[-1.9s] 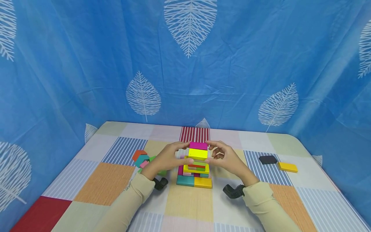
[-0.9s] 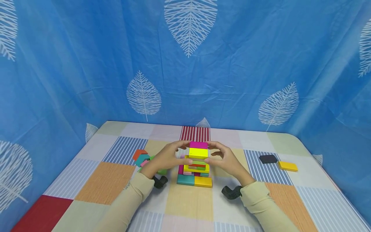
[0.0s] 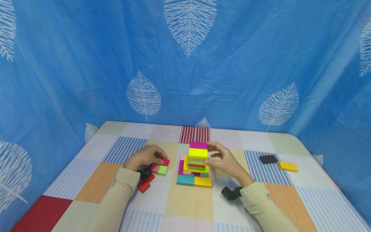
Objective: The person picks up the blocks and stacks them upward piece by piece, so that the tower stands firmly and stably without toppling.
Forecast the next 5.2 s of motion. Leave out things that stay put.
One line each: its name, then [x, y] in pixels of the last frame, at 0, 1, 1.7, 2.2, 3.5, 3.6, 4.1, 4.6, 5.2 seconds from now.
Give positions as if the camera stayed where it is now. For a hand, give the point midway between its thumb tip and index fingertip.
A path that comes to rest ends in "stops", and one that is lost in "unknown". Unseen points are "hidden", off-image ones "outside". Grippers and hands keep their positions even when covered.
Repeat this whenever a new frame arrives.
magenta square block: [165, 162] [166, 159] [174, 143] [191, 141] [194, 142] stops
left hand: [166, 162] [167, 161] [174, 146] [191, 141] [194, 143] [192, 142] [171, 157] [163, 172] [167, 170]

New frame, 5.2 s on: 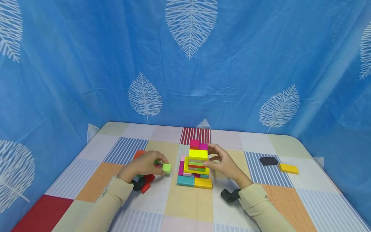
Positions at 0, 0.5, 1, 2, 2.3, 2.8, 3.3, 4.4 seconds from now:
lime green square block: [166, 168] [174, 150] [189, 136] [204, 144] stops
left hand: [167, 171] [174, 152] [190, 138] [205, 147] [204, 147] [202, 144] [186, 144] [158, 167]

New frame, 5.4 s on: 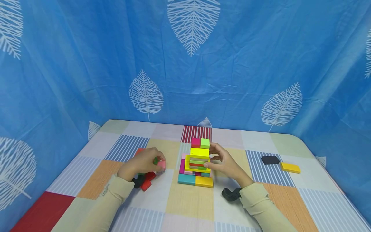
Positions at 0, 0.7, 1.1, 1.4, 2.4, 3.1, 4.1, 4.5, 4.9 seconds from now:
pink square block: [162, 165] [175, 154] [184, 150] [190, 150] [195, 149] stops
orange-red square block: [146, 185] [146, 185] [146, 185] [146, 185] [146, 185] [146, 185] [147, 185] [156, 187] [164, 173]
left hand: [164, 168] [178, 157] [186, 152] [191, 152] [193, 151] [165, 172] [146, 187] [154, 190] [163, 176]

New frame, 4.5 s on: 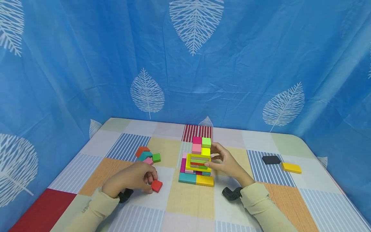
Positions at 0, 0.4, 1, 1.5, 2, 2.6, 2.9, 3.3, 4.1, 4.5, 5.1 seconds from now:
orange-red square block: [157, 186] [165, 172] [189, 148] [205, 148] stops
green square block: [157, 157] [157, 157] [157, 157] [157, 157] [157, 157] [157, 157] [157, 157] [157, 157] [165, 155] [178, 143] [193, 135]
left hand: [155, 189] [164, 175] [188, 151] [204, 150] [205, 151] [191, 144] [172, 141] [161, 152] [166, 158] [180, 144] [195, 135]

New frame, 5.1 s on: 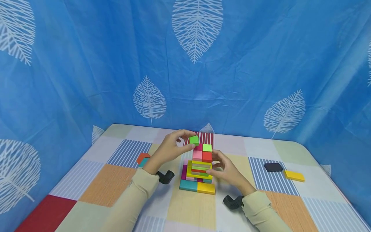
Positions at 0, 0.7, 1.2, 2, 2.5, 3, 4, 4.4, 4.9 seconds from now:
pink square block: [149, 167] [149, 167] [149, 167] [149, 167] [149, 167] [152, 167] [185, 137] [200, 139] [210, 143]
left hand: [196, 141] [200, 144] [196, 142] [159, 160] [147, 169] [153, 169] [187, 140] [203, 142] [212, 145]

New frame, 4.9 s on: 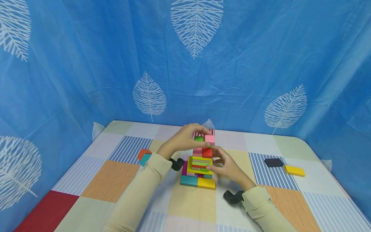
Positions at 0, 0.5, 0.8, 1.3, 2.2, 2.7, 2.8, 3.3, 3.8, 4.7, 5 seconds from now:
dark red square block: [155, 179] [155, 179] [155, 179] [155, 179] [155, 179] [154, 179] [155, 179] [170, 164] [183, 154] [197, 148] [197, 148]
left hand: [212, 141] [210, 143] [209, 141] [186, 138] [161, 178] [155, 181] [155, 181] [170, 167] [183, 157] [195, 150] [195, 149]

